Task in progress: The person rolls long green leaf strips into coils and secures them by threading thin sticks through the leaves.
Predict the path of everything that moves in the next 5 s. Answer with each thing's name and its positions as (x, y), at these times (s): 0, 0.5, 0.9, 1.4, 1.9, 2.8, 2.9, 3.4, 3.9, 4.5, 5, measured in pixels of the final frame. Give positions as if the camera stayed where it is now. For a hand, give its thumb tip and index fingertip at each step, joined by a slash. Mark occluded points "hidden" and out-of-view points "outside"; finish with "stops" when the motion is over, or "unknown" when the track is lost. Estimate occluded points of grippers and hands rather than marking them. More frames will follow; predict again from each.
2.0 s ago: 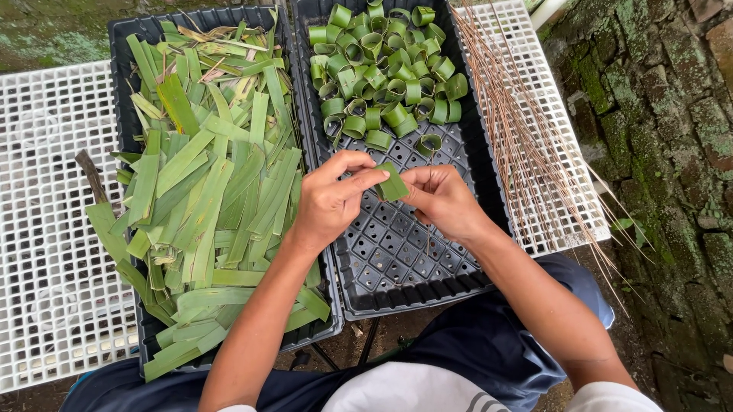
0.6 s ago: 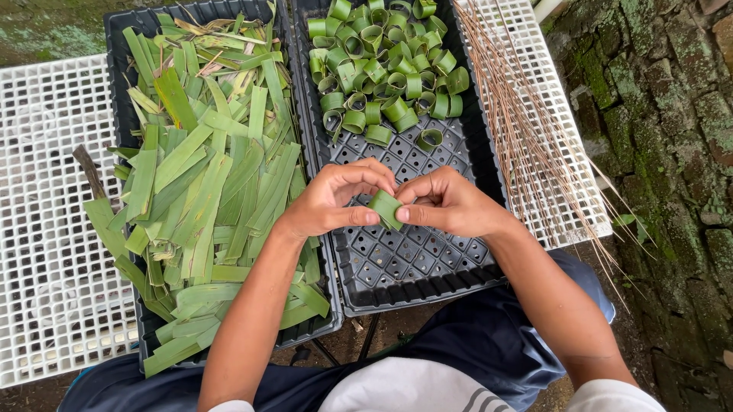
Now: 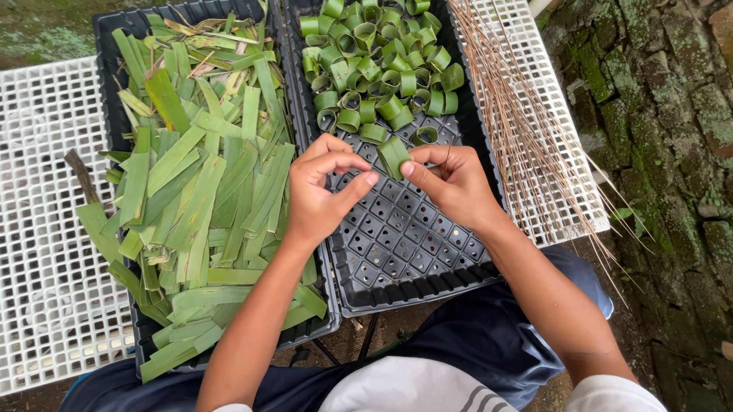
green leaf coil: (394, 157) (392, 154) (391, 155) (391, 157) (388, 159) (391, 165) (390, 163) (389, 165) (378, 164) (383, 170) (381, 174)
thin brown stick: hidden (448, 158) (447, 160) hidden hidden hidden hidden hidden hidden (400, 189) (397, 188)
left hand: (377, 173)/(370, 164) (387, 170)/(391, 170) (390, 171)/(393, 172) (392, 178)/(391, 168) (396, 180)/(393, 162) (398, 182)/(400, 163) (396, 180)/(399, 162) (397, 181)/(396, 163) (386, 178)/(389, 164) (393, 185)/(394, 170) (386, 188)/(393, 178)
right hand: (404, 167)/(396, 167) (400, 167)/(395, 160) (397, 171)/(394, 163) (396, 172)/(396, 170) (393, 175)/(397, 178) (393, 183)/(396, 180) (393, 183)/(394, 178) (393, 185)/(390, 178) (435, 171)/(423, 159) (409, 189)/(409, 194) (405, 193)/(402, 200)

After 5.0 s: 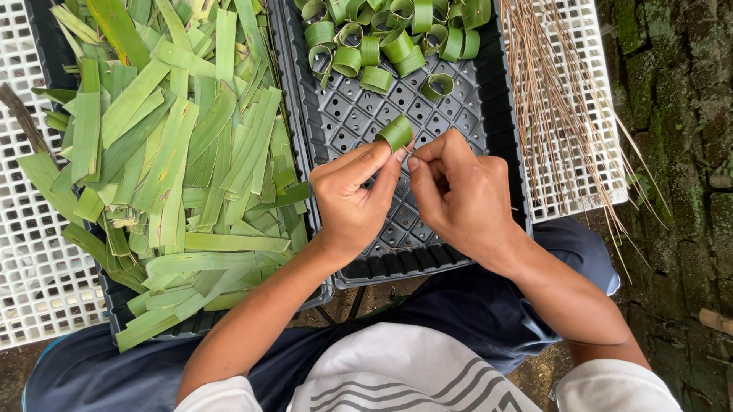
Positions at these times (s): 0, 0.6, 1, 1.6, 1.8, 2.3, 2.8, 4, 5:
green leaf coil: (395, 133) (397, 136) (394, 129) (397, 128) (400, 131) (406, 128) (406, 143) stops
left hand: (400, 150)/(411, 138) (394, 154)/(406, 142) (392, 148)/(399, 127) (385, 148)/(399, 123) (387, 148)/(403, 127) (397, 147)/(399, 136) (397, 157)/(402, 153) (398, 159)/(402, 158) (398, 157)/(405, 150)
right hand: (422, 157)/(418, 165) (408, 155)/(408, 162) (416, 146)/(410, 151) (417, 141)/(412, 150) (417, 141)/(414, 149) (423, 136)/(423, 146) (421, 145)/(422, 155) (419, 148)/(416, 158) (417, 152)/(425, 160)

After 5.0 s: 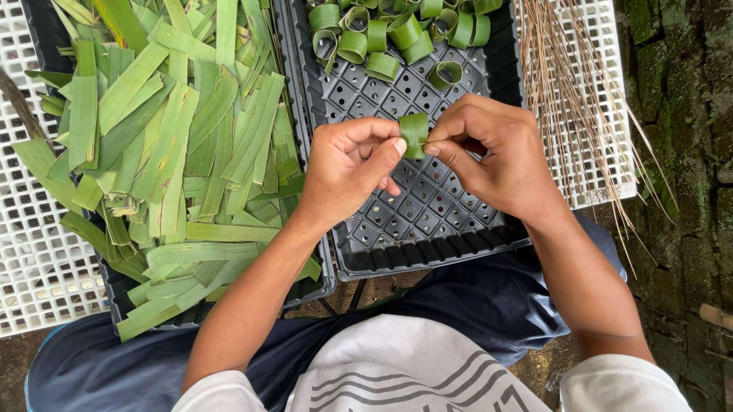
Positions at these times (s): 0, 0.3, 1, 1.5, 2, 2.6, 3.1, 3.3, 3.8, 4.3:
green leaf coil: (413, 135) (414, 140) (413, 137) (410, 137) (410, 140) (414, 148) (414, 143) (411, 132) (406, 122) (401, 119)
thin brown stick: (427, 142) (429, 146) (427, 143) (427, 145) (426, 148) (429, 154) (428, 149) (428, 138) (441, 135) (444, 140)
left hand: (402, 145)/(410, 137) (405, 148)/(412, 143) (405, 148)/(412, 143) (405, 158)/(406, 146) (405, 159)/(408, 149) (409, 165)/(411, 156) (402, 159)/(411, 149) (400, 150)/(405, 137) (401, 139)/(403, 130) (399, 134)/(407, 138)

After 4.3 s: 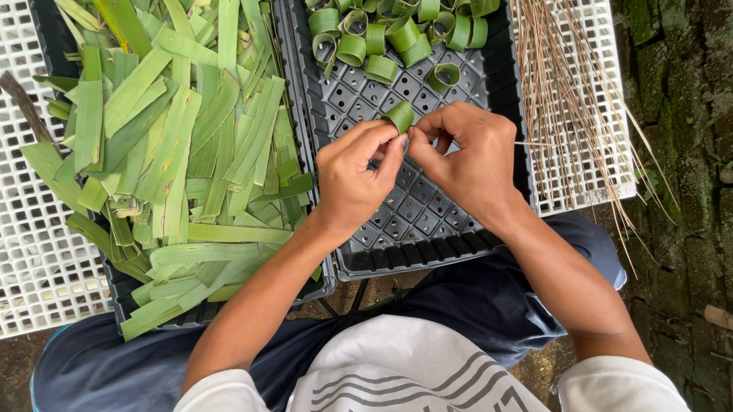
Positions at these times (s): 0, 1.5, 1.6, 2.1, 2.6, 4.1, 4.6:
green leaf coil: (399, 117) (402, 120) (403, 131) (388, 105) (401, 114) (410, 126) hidden
thin brown stick: (441, 137) (423, 129) (445, 122) (466, 127) hidden hidden (555, 35)
left hand: (397, 132)/(404, 135) (397, 135)/(399, 133) (401, 144)/(407, 138) (380, 120)/(388, 116) (402, 134)/(403, 124) (399, 130)/(395, 113) (384, 76)/(380, 80)
right hand: (415, 125)/(419, 134) (415, 124)/(424, 127) (415, 136)/(423, 136) (421, 109)/(417, 120) (411, 129)/(414, 125) (409, 135)/(404, 113) (559, 34)/(542, 35)

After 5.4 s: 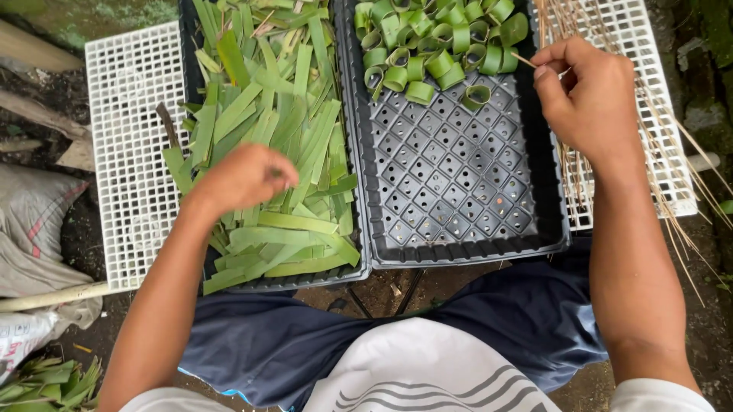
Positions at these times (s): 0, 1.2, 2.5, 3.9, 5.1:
green leaf strip: (275, 237) (269, 239) (388, 109) (451, 122) (409, 121)
thin brown stick: (531, 63) (496, 80) (449, 156) hidden hidden
left hand: (286, 183)/(301, 184) (281, 239)/(288, 237) (381, 97)/(385, 87) (402, 120)/(404, 134) (410, 126)/(410, 119)
right hand: (545, 70)/(534, 67) (512, 84)/(501, 83) (429, 157)/(418, 138) (455, 127)/(456, 130) (417, 161)/(410, 162)

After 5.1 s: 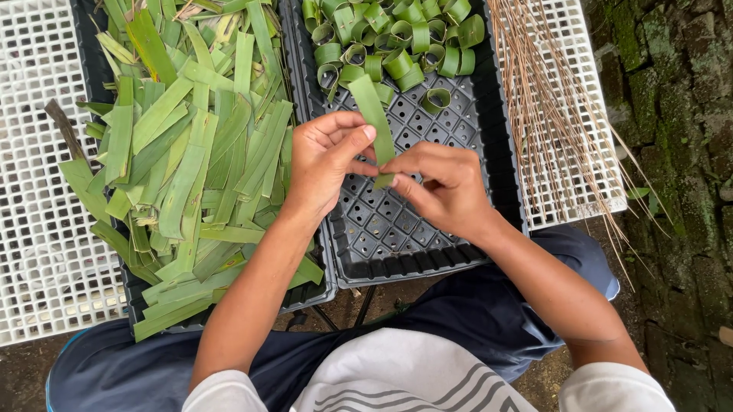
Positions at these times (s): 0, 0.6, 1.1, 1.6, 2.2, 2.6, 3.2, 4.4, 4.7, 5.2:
green leaf strip: (377, 128) (391, 147) (396, 148) (393, 152) (393, 155) (398, 147) (394, 142) (387, 147) (390, 144) (387, 140)
thin brown stick: hidden (433, 133) (441, 132) (445, 143) (448, 158) (451, 144) (449, 138) hidden hidden hidden
left hand: (374, 131)/(373, 124) (376, 131)/(383, 122) (378, 134)/(394, 136) (373, 141)/(395, 149) (375, 147)/(397, 154) (378, 145)/(380, 136) (394, 155)/(393, 149) (389, 150)/(388, 142) (393, 153)/(393, 144) (390, 147)/(388, 137)
right hand: (386, 172)/(379, 172) (400, 153)/(403, 171) (402, 156)/(407, 173) (402, 160)/(398, 172) (411, 162)/(398, 171) (402, 162)/(401, 165) (402, 162)/(401, 161) (394, 159)/(389, 158) (397, 157)/(394, 156) (400, 159)/(405, 153)

